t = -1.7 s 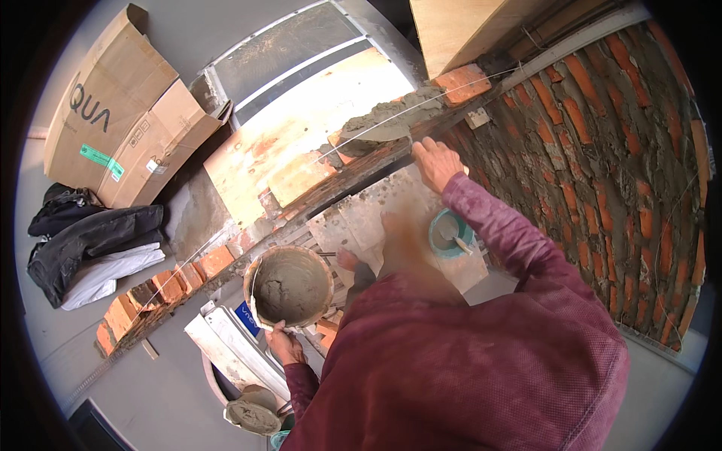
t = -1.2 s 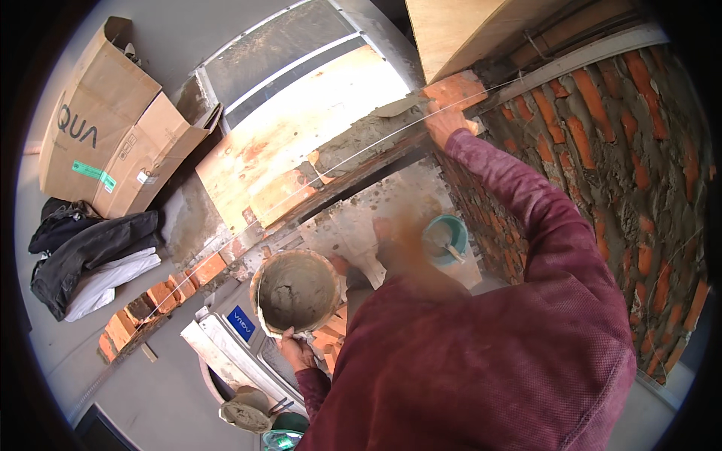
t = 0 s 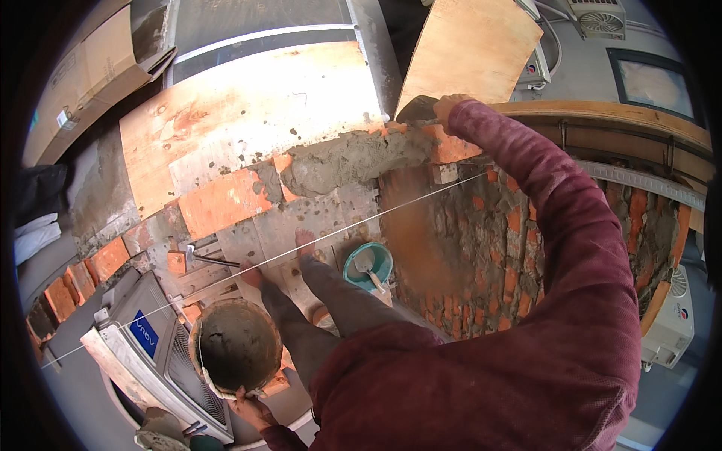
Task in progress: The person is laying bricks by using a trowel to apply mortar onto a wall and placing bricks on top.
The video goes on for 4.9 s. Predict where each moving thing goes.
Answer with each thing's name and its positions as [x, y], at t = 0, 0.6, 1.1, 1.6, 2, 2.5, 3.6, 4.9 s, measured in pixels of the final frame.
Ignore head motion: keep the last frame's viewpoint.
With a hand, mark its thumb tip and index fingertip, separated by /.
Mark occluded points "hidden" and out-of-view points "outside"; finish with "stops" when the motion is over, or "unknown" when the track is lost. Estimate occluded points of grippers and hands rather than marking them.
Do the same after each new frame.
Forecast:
metal trowel with wooden handle: [421, 108] [427, 120] [441, 120] [511, 219] [307, 279] [328, 335] [378, 159] [415, 197]
orange mortar bucket with white-wrapped handle: [237, 346] [237, 331] [233, 325] [259, 318] [288, 325] [322, 341] [254, 338] [242, 334]
left hand: [242, 387]/[228, 379] [239, 376]/[227, 367] [231, 366]/[218, 359] [240, 353]/[236, 346] [260, 357]/[255, 336] [292, 377]/[282, 349] [249, 383]/[237, 380] [238, 382]/[229, 377]
right hand: [451, 123]/[447, 119] [463, 149]/[458, 138] [483, 133]/[482, 131] [556, 275]/[554, 263] [355, 315]/[351, 297] [361, 355]/[364, 346] [416, 187]/[415, 179] [428, 218]/[415, 227]

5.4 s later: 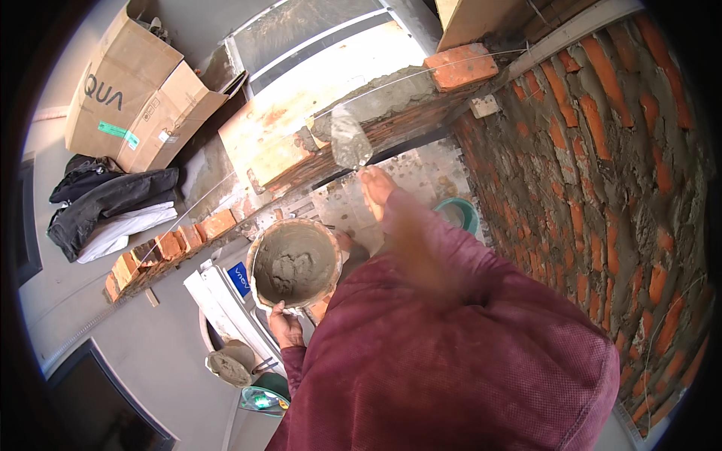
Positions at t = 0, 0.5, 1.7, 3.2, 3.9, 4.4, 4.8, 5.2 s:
metal trowel with wooden handle: [353, 144] [380, 117] [275, 266] [305, 267] [311, 131] [346, 140] [288, 238] [253, 262]
orange mortar bucket with white-wrapped handle: [294, 264] [275, 271] [255, 274] [293, 255] [308, 280] [303, 261] [285, 266] [257, 283]
left hand: [283, 303]/[279, 301] [261, 306]/[257, 301] [241, 310]/[232, 300] [287, 293]/[287, 290] [303, 315]/[300, 309] [295, 299]/[293, 294] [263, 298]/[266, 293] [240, 307]/[241, 302]
right hand: [358, 172]/[358, 180] [394, 126]/[378, 129] [315, 249]/[296, 241] [354, 263]/[349, 265] [356, 134]/[352, 125] [368, 156]/[380, 163] [343, 234]/[319, 224] [314, 257]/[277, 245]

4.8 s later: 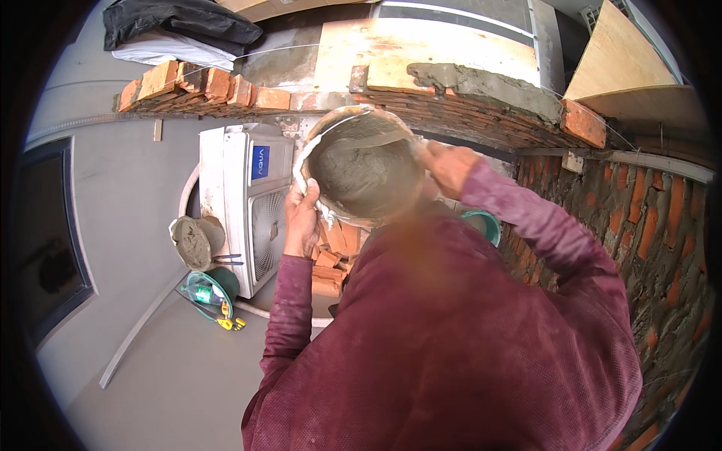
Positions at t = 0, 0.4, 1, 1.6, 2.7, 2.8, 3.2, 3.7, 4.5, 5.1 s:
metal trowel with wooden handle: [386, 140] [336, 137] [345, 133] [353, 141] [398, 146] [399, 150] [369, 181] [371, 184] [412, 160] [402, 169]
orange mortar bucket with white-wrapped handle: [362, 163] [336, 157] [329, 162] [355, 148] [369, 166] [371, 166] [360, 170] [364, 157] [399, 138] [389, 147]
left hand: [315, 180]/[320, 178] [294, 171]/[296, 167] [301, 190]/[299, 172] [304, 193]/[300, 164] [338, 210]/[335, 179] [340, 213]/[338, 180] [322, 218]/[314, 179] [340, 200]/[334, 188] [374, 162]/[372, 162] [360, 173]/[360, 178]
right hand: [442, 172]/[426, 148] [404, 173]/[377, 137] [404, 177]/[399, 148] [410, 179]/[392, 144] [441, 169]/[442, 158] [444, 174]/[446, 169] [417, 213]/[411, 206] [425, 212]/[403, 206] [465, 185]/[443, 180] [458, 189]/[435, 185]

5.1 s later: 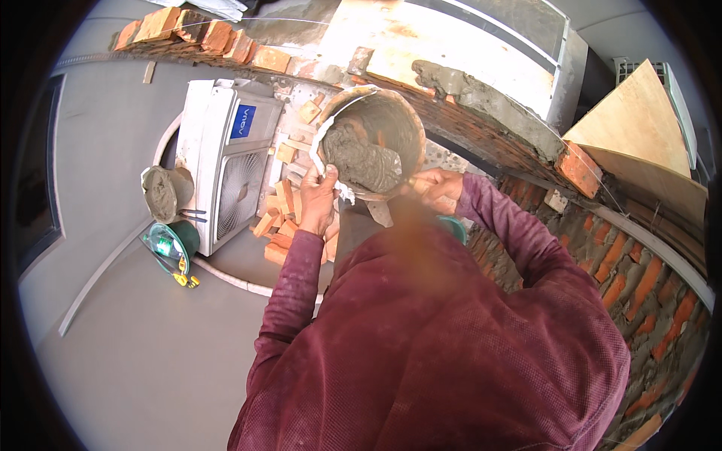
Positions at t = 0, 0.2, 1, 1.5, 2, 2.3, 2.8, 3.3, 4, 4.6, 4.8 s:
metal trowel with wooden handle: [377, 168] [381, 158] [423, 71] [440, 97] [483, 125] [437, 55] [489, 102] [508, 146] [335, 118] [328, 173] [267, 151]
orange mortar bucket with white-wrapped handle: [370, 142] [358, 142] [348, 157] [333, 152] [320, 156] [327, 153] [320, 161] [333, 158] [325, 152] [284, 152] [272, 149]
left hand: [333, 163]/[333, 167] [311, 167]/[314, 168] [311, 175]/[314, 176] [299, 163]/[303, 165] [284, 164]/[288, 165] [289, 162]/[295, 161] [282, 174]/[286, 172] [287, 171]/[293, 166] [272, 183]/[271, 166] [238, 187]/[236, 168] [229, 188]/[226, 167]
right hand: [429, 203]/[407, 192] [437, 195]/[415, 185] [453, 112]/[453, 99] [442, 126]/[444, 140] [475, 154]/[472, 159] [453, 104]/[454, 92] [486, 143]/[495, 141] [522, 180]/[525, 173] [390, 174]/[380, 136] [377, 182]/[363, 149] [337, 182]/[321, 149]

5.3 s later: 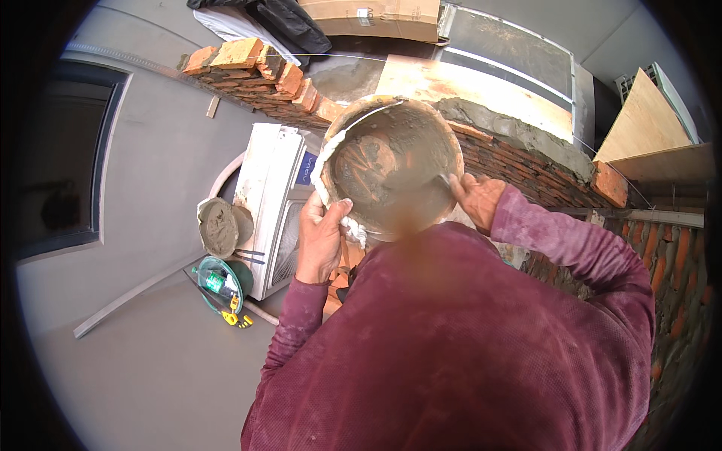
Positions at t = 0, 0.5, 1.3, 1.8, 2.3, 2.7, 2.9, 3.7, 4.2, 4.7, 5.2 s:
metal trowel with wooden handle: [415, 192] [410, 163] [414, 158] [406, 216] [479, 148] [493, 116] [479, 124] [506, 212] [553, 289] [494, 364] [462, 341]
orange mortar bucket with white-wrapped handle: [390, 167] [400, 165] [397, 178] [410, 193] [381, 219] [363, 281] [360, 285] [325, 261] [421, 203] [460, 301] [438, 304]
left hand: [347, 201]/[345, 183] [356, 202]/[355, 187] [363, 222]/[361, 195] [379, 223]/[379, 200] [360, 250]/[354, 242] [351, 307]/[346, 304] [348, 312]/[346, 310] [324, 292]/[318, 290] [383, 207]/[381, 198] [452, 281]/[459, 273] [433, 262]/[434, 254]
right hand: [475, 198]/[451, 169] [472, 202]/[456, 172] [457, 212]/[454, 182] [447, 236]/[436, 231] [513, 188]/[507, 182] [513, 153]/[515, 148] [501, 153]/[502, 152] [511, 235]/[512, 240] [529, 308]/[529, 313] [468, 367]/[470, 369] [438, 353]/[442, 353]

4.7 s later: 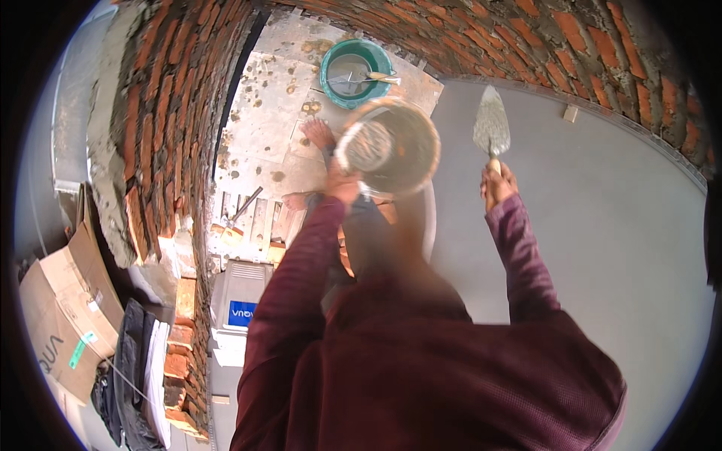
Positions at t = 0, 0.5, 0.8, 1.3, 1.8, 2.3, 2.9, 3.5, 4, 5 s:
metal trowel with wooden handle: [492, 129] [444, 159] [355, 98] [262, 151] [265, 127] [295, 130] [338, 105] [332, 57] [127, 31] [108, 66]
orange clay brick: hidden hidden [327, 239] [327, 239] [327, 233] [324, 274] [175, 288] [106, 100] [117, 87] [106, 95]
left hand: [356, 172]/[346, 158] [330, 189]/[320, 182] [320, 273]/[312, 273] [374, 234]/[372, 239] [339, 216]/[344, 231] [341, 279]/[339, 260] [219, 312]/[165, 302] [127, 132]/[90, 119] [134, 122]/[102, 101] [129, 117]/[98, 98]
right hand: [485, 171]/[489, 166] [453, 200]/[455, 191] [399, 117]/[397, 110] [304, 148]/[295, 137] [293, 129]/[286, 115] [340, 137]/[329, 118] [379, 134]/[376, 120] [382, 101]/[382, 87] [195, 50]/[187, 19] [159, 78]/[154, 49]

